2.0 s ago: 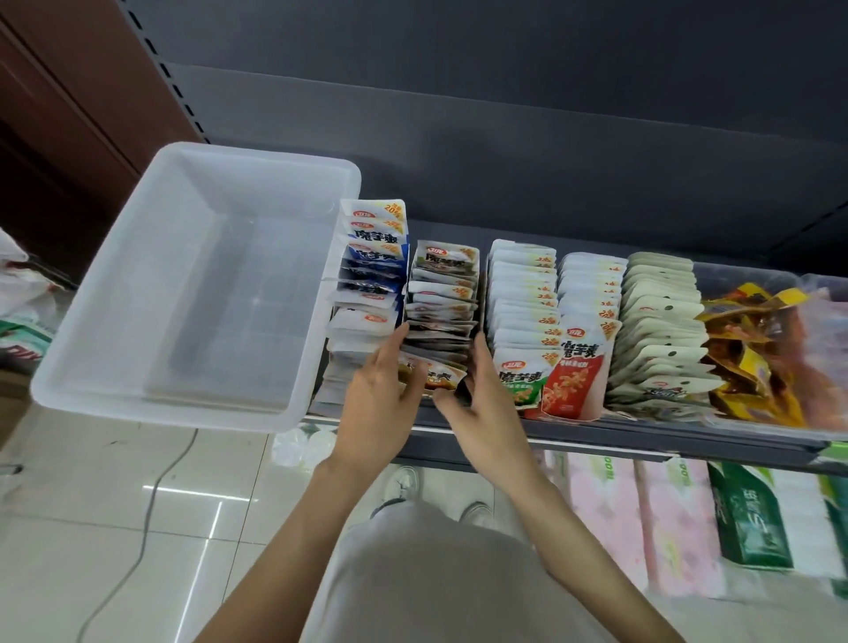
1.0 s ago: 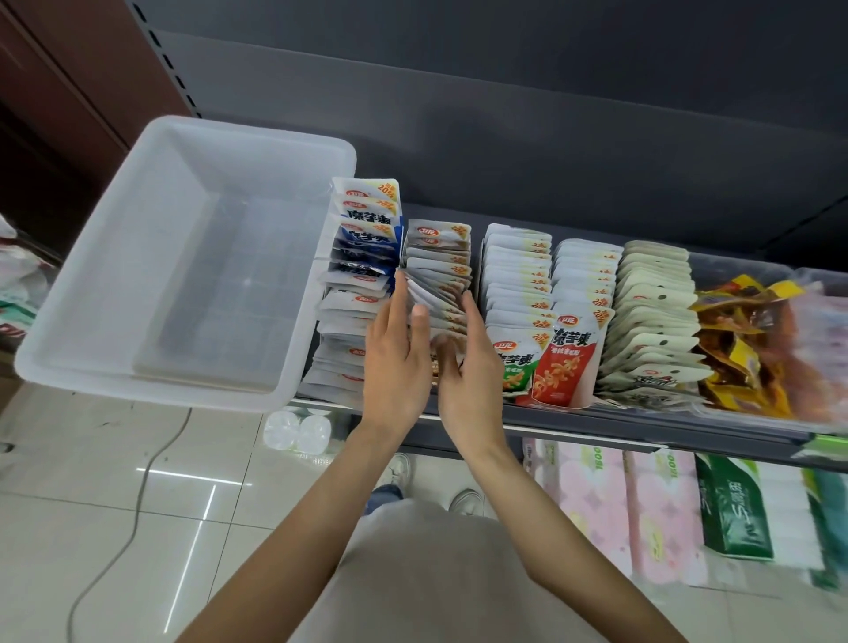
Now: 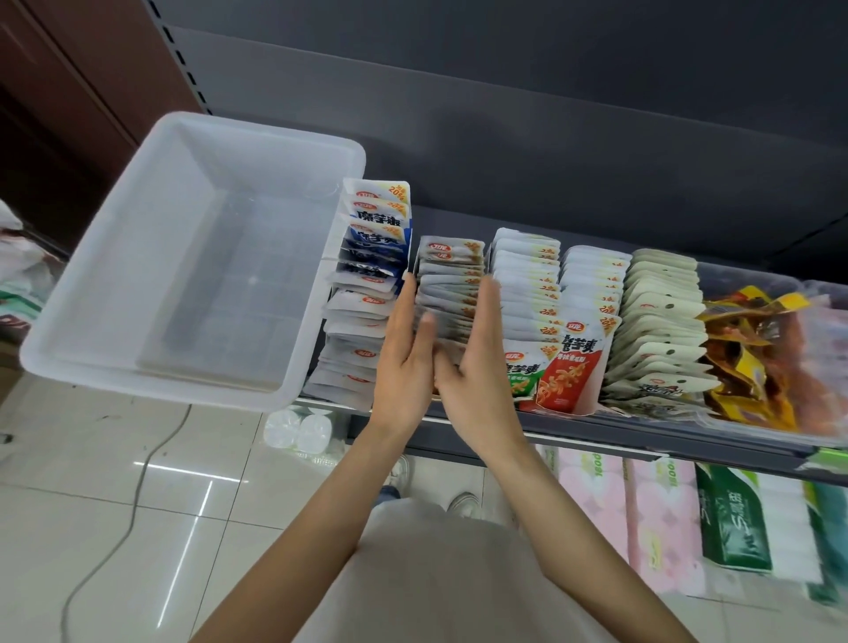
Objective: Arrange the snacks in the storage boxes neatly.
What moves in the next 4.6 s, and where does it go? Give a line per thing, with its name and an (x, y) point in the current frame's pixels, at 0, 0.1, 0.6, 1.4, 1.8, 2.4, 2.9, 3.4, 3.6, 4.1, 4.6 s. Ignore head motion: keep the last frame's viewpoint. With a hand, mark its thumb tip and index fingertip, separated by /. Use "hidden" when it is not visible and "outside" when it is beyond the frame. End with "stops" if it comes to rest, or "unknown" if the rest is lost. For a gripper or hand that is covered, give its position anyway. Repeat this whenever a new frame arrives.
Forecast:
left hand: (429, 311)/(412, 270) (432, 308)/(415, 267) (443, 318)/(411, 273) (472, 364)/(414, 279) (474, 365)/(414, 280) (481, 358)/(412, 276) (454, 263)/(423, 228) (453, 279)/(421, 234) (456, 295)/(424, 252) (463, 296)/(422, 249) (449, 279)/(418, 240)
right hand: (432, 336)/(482, 270) (456, 322)/(488, 251) (451, 262)/(435, 235) (451, 262)/(451, 238) (427, 284)/(443, 275) (447, 267)/(437, 239) (482, 266)/(481, 221) (480, 211)/(464, 187) (452, 223)/(442, 229) (453, 229)/(438, 241) (527, 191)/(506, 153)

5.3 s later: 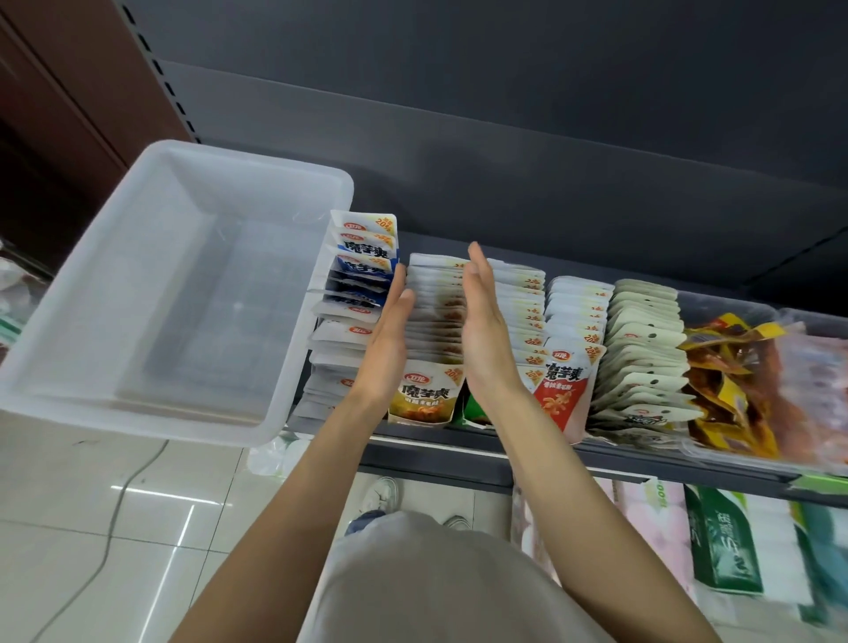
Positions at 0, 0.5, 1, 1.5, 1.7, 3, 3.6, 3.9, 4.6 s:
row of blue-and-white snack packets: (348, 313) (348, 313) (348, 313) (348, 313) (348, 313) (348, 313) (348, 313) (348, 313) (357, 337)
left hand: (417, 283)/(403, 259) (441, 402)/(394, 336) (429, 405)/(385, 345) (419, 407)/(392, 354) (419, 402)/(395, 349) (463, 339)/(411, 281) (467, 316)/(460, 269) (317, 289)/(305, 269) (334, 294)/(326, 266)
right hand: (459, 260)/(470, 234) (441, 392)/(475, 331) (469, 372)/(485, 335) (433, 424)/(455, 361) (438, 422)/(465, 356) (455, 263)/(433, 235) (488, 271)/(471, 243) (387, 257)/(376, 178) (356, 255)/(360, 230)

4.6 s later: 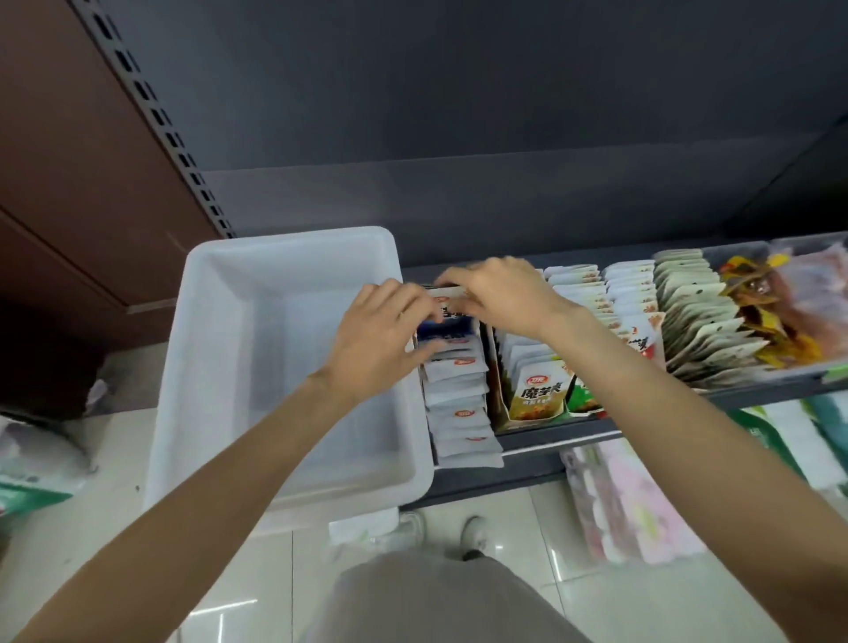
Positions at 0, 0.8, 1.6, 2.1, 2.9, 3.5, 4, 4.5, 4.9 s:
row of blue-and-white snack packets: (453, 370) (451, 369) (449, 370) (450, 370) (456, 364) (450, 349) (454, 346) stops
left hand: (441, 336)/(429, 313) (436, 340)/(444, 330) (431, 405)/(445, 376) (440, 368)/(444, 372) (464, 339)/(449, 280) (459, 337)/(445, 275) (457, 323)/(441, 275) (409, 346)/(415, 339) (434, 384)/(427, 371)
right hand: (444, 296)/(435, 274) (455, 299)/(433, 282) (447, 318)/(434, 289) (452, 314)/(436, 285) (493, 331)/(483, 283) (468, 420)/(439, 383) (469, 356)/(449, 332) (497, 388)/(480, 379) (456, 374)/(480, 326)

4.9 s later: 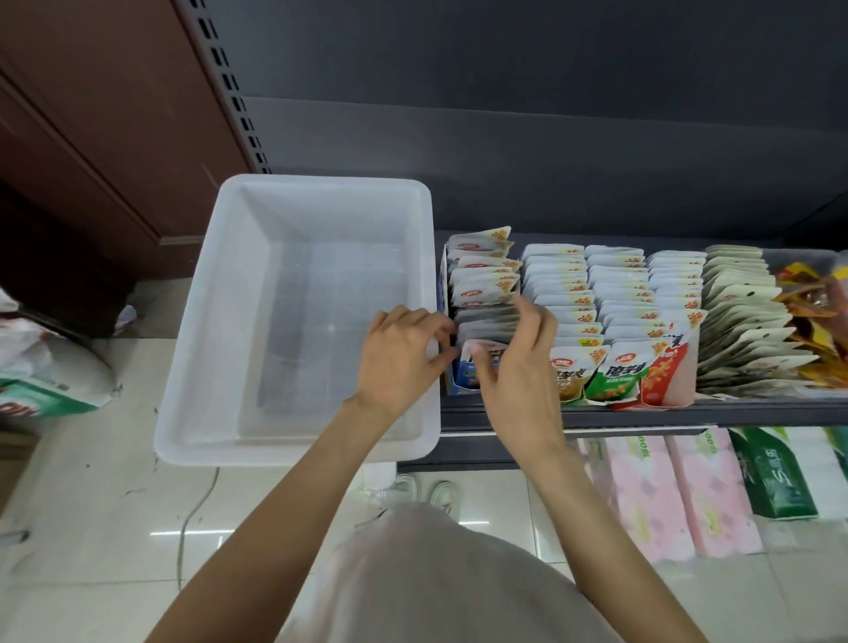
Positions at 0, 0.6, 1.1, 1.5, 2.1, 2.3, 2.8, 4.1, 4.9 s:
left hand: (452, 349)/(447, 335) (484, 326)/(464, 287) (467, 297)/(454, 269) (461, 283)/(450, 254) (467, 261)/(448, 222) (472, 238)/(455, 210) (502, 318)/(460, 247) (470, 303)/(458, 270) (450, 302)/(447, 276)
right hand: (476, 342)/(510, 297) (477, 330)/(527, 284) (494, 296)/(513, 260) (497, 286)/(508, 252) (489, 309)/(499, 227) (479, 277)/(485, 204) (478, 242)/(461, 237) (515, 265)/(506, 223) (472, 319)/(503, 279)

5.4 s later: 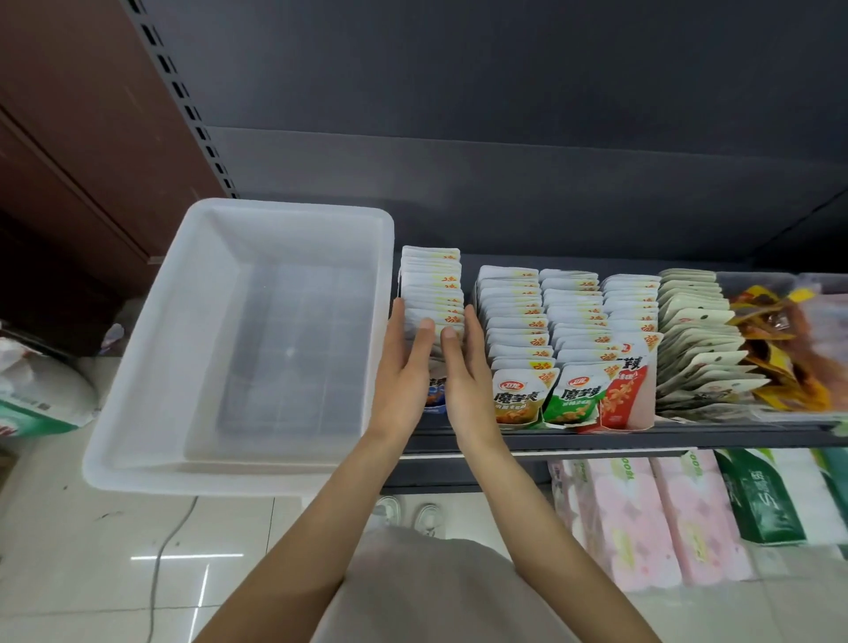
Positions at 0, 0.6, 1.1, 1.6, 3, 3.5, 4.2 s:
row of blue-and-white snack packets: (432, 325) (438, 342) (438, 344) (439, 343) (449, 347) stops
left hand: (431, 320)/(408, 293) (428, 287)/(413, 273) (427, 259)/(426, 260) (465, 373)/(416, 298) (445, 342)/(410, 301) (445, 395)/(418, 349) (452, 376)/(423, 332)
right hand: (444, 330)/(463, 300) (430, 316)/(467, 279) (424, 274)/(449, 239) (461, 282)/(450, 247) (453, 265)/(445, 258) (469, 368)/(470, 367) (477, 357)/(480, 360)

